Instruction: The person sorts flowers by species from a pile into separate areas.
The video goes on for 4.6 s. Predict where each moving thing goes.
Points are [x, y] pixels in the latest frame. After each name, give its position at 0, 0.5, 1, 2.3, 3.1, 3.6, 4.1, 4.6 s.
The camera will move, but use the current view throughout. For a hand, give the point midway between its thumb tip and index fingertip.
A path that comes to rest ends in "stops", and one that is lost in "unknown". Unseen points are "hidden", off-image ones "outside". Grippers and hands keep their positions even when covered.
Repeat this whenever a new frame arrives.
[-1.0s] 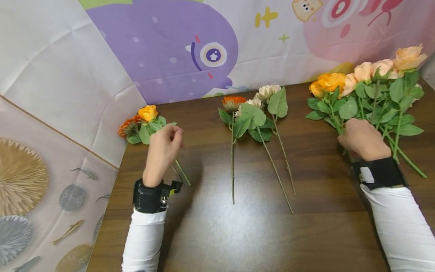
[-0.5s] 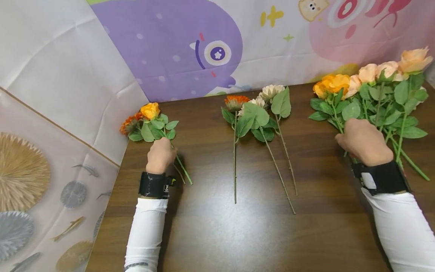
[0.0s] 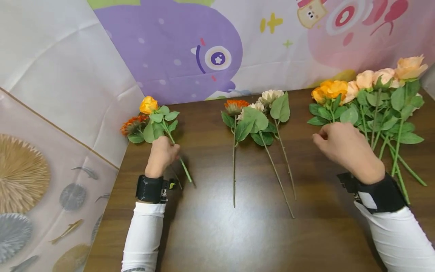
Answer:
yellow-orange rose: [166, 130] [191, 120] [221, 111] [343, 91] [354, 116] [356, 121] stops
red-orange sunflower: [143, 136] [199, 120] [219, 125] [219, 125] [219, 125] [220, 125] [205, 119] [243, 103]
left hand: [176, 152] [198, 145] [228, 158] [243, 163] [221, 148] [226, 154] [211, 152] [242, 160]
right hand: [310, 141] [267, 160] [246, 175] [342, 138] [347, 152] [347, 151] [334, 139] [258, 156]

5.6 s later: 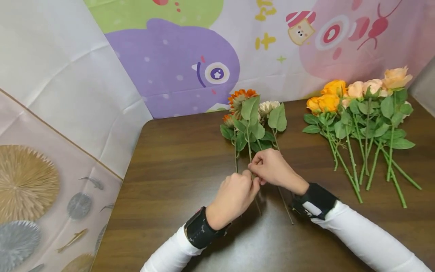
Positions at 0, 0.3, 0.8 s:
red-orange sunflower: [248, 134] [238, 133] hidden

